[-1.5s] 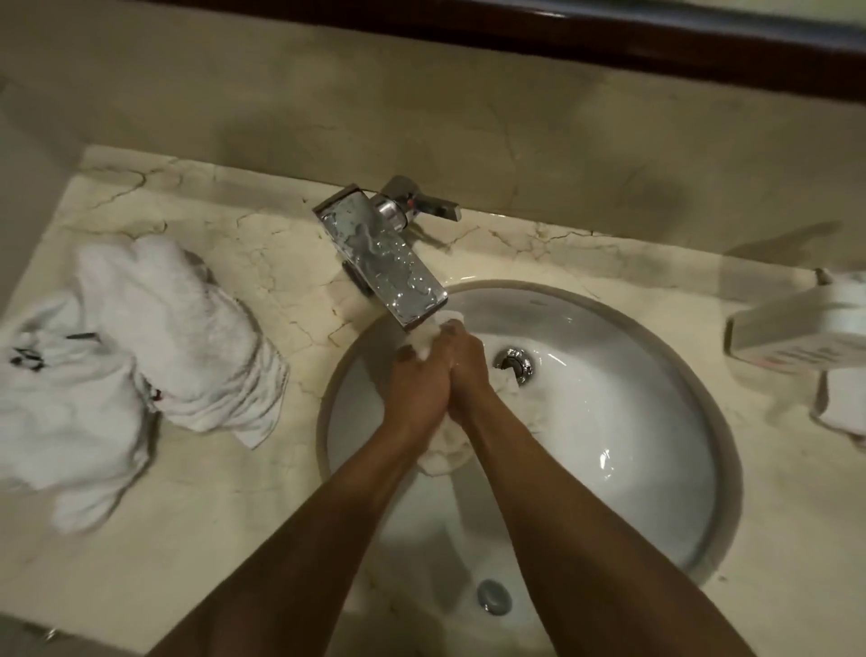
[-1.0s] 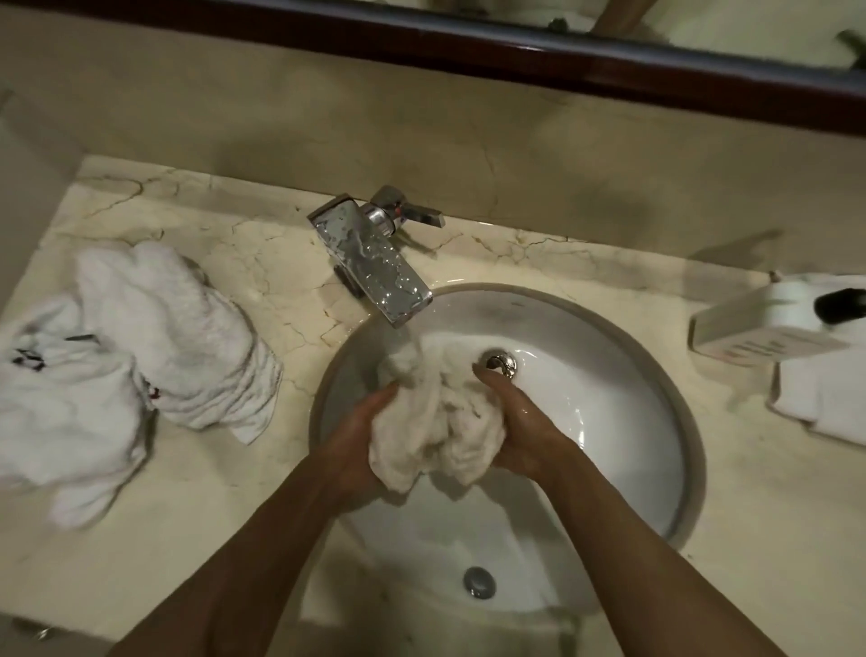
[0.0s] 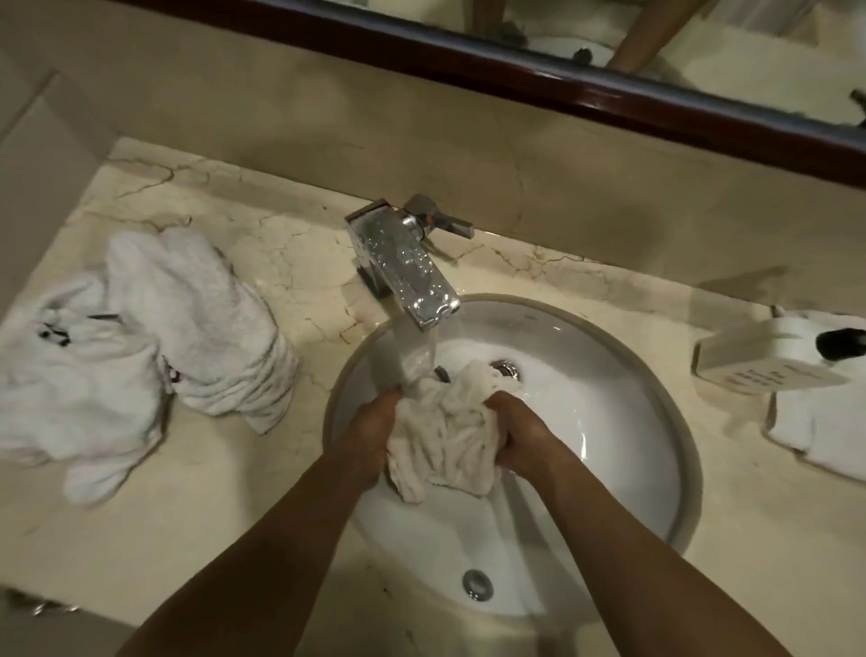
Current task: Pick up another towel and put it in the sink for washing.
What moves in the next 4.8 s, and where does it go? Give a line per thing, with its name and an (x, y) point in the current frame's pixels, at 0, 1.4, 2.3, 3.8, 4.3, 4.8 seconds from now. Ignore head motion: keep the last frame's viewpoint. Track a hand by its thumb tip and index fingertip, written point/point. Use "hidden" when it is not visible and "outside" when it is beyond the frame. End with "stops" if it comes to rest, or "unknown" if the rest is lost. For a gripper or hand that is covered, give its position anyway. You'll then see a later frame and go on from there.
wet white towel: (447, 433) (422, 412) (448, 451) (443, 434) (424, 420) (446, 394)
left hand: (413, 369)/(425, 393) (416, 329)/(428, 338) (425, 412)/(458, 440) (416, 345)/(432, 370) (395, 360)/(401, 371) (413, 321)/(428, 341)
right hand: (478, 400)/(458, 406) (420, 354)/(393, 366) (456, 453)/(450, 491) (424, 349)/(409, 356) (412, 378)/(401, 385) (468, 324)/(430, 341)

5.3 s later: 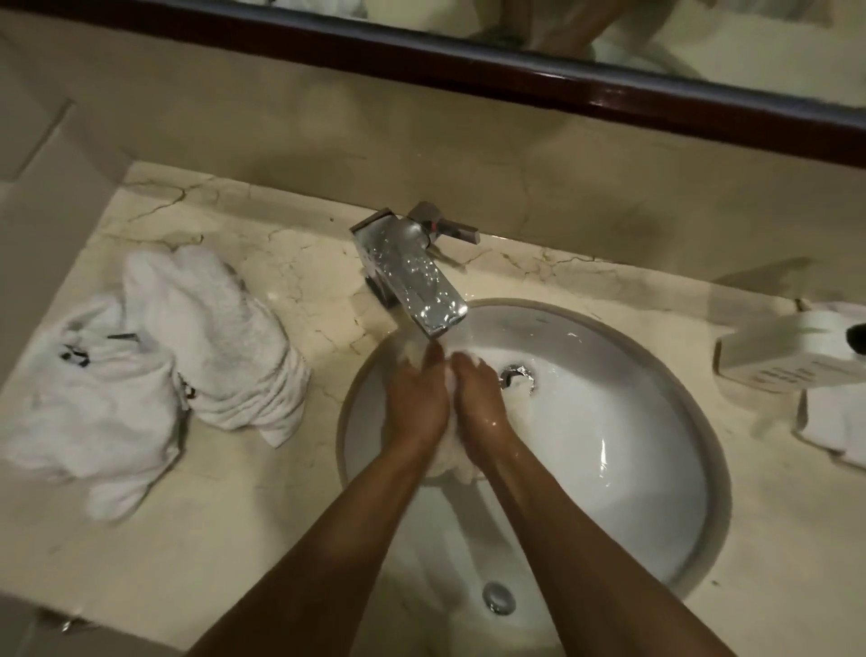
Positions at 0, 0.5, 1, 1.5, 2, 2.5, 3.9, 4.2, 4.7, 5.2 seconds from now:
wet white towel: (453, 427) (453, 428) (448, 440) (464, 435) (476, 426) (464, 433) (506, 414) (509, 425) (474, 454) (470, 413)
left hand: (435, 342)/(443, 353) (438, 346)/(453, 372) (430, 346)/(442, 371) (399, 405)/(432, 405) (396, 387)/(417, 391) (374, 361)/(381, 370) (415, 351)/(438, 371) (439, 344)/(458, 371) (496, 401)/(494, 404) (483, 354)/(485, 350)
right hand: (452, 362)/(436, 370) (444, 345)/(425, 361) (445, 348)/(430, 357) (517, 410)/(489, 410) (542, 384)/(495, 391) (555, 395)/(494, 400) (419, 356)/(405, 367) (439, 349)/(426, 355) (483, 406)/(450, 388) (449, 426)/(469, 417)

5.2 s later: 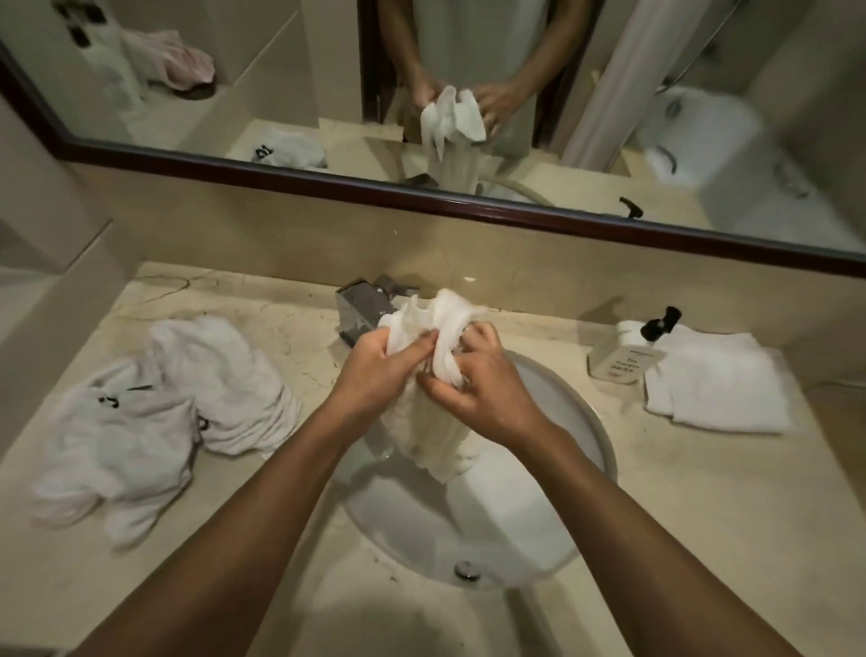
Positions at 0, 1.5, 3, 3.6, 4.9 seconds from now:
wet white towel: (430, 373) (520, 383) (442, 433) (459, 459) (476, 422)
left hand: (434, 333)/(435, 338) (421, 419)/(426, 411) (444, 422)/(465, 415) (473, 454)/(479, 473) (402, 458)/(407, 438)
right hand: (419, 375)/(429, 381) (643, 292)/(616, 292) (452, 407)/(425, 425) (471, 427)/(449, 446) (557, 374)/(546, 383)

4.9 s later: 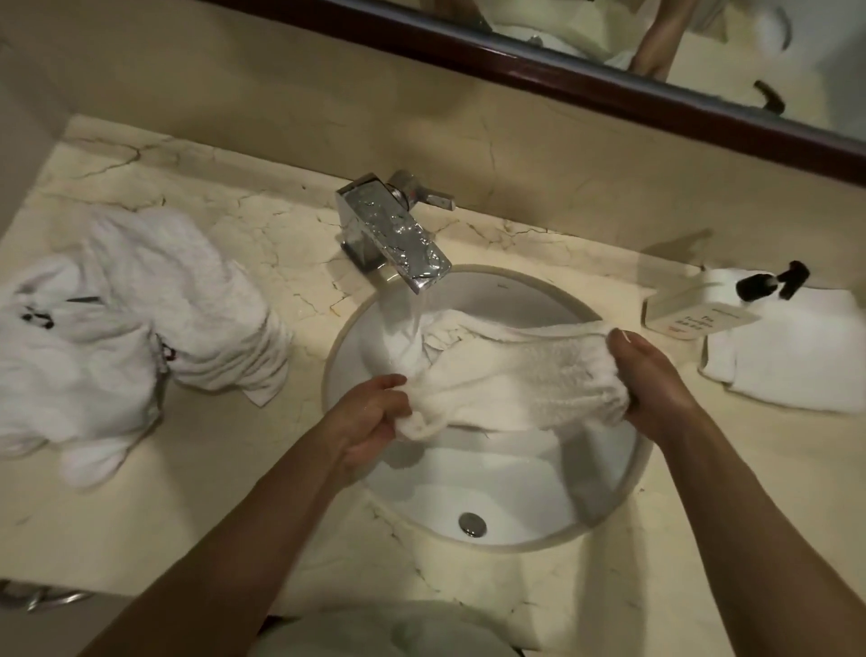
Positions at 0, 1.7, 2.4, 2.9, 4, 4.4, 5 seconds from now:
wet white towel: (503, 377) (479, 353) (436, 361) (441, 350) (492, 347) (482, 348) (484, 356)
left hand: (411, 410)/(418, 386) (378, 307)/(394, 310) (384, 353)/(415, 356) (401, 325)/(418, 331) (409, 306)/(418, 325) unknown
right hand: (614, 330)/(596, 338) (395, 323)/(393, 325) (452, 343)/(434, 350) (473, 326)/(458, 324) (425, 298)/(416, 309) (405, 310)/(394, 318) (420, 331)/(406, 339)

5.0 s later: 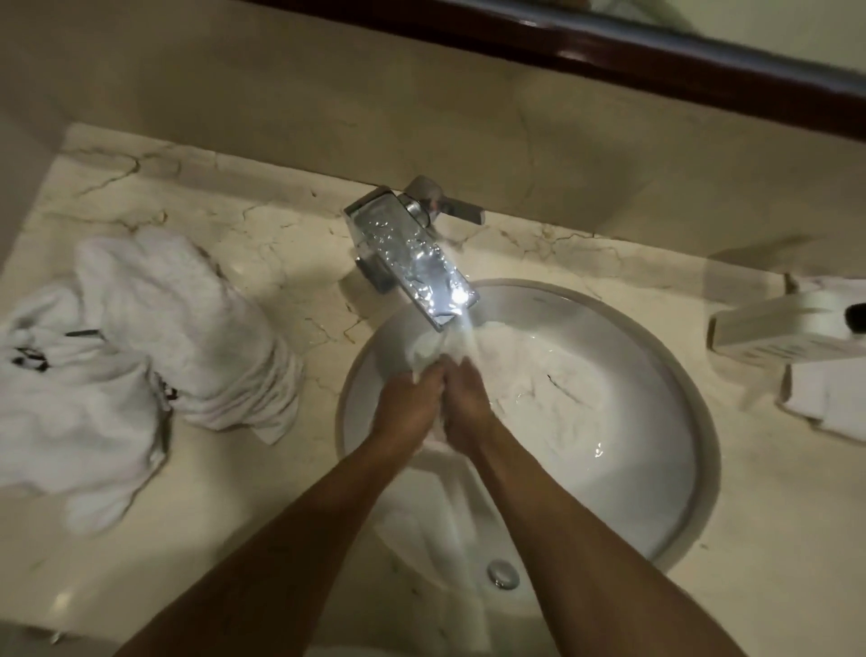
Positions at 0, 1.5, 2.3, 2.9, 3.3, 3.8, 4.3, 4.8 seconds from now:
wet white towel: (517, 386) (519, 382) (518, 383) (517, 389) (506, 387) (517, 384) (511, 385) (456, 395)
left hand: (437, 350)/(440, 376) (406, 339)/(414, 348) (444, 315)/(447, 337) (426, 355)/(434, 379) (415, 346)/(427, 369) unknown
right hand: (444, 356)/(429, 365) (428, 349)/(406, 362) (440, 363)/(427, 369) (428, 347)/(417, 357) (433, 368)/(429, 380) (438, 361)/(418, 375) (430, 372)/(412, 378) (479, 368)/(451, 364)

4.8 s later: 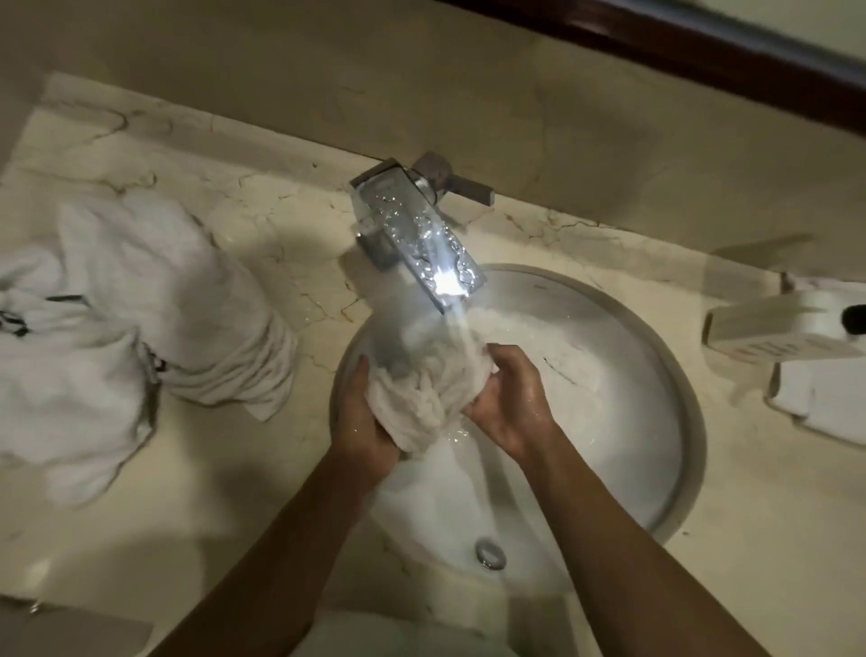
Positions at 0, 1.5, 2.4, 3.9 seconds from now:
wet white towel: (453, 379) (511, 373) (509, 365) (518, 374)
left hand: (375, 358)/(415, 346) (415, 332)/(418, 340) (410, 368)/(410, 362) (436, 339)/(434, 335)
right hand: (478, 353)/(449, 348) (427, 343)/(403, 349) (449, 357)/(437, 348) (443, 332)/(421, 346)

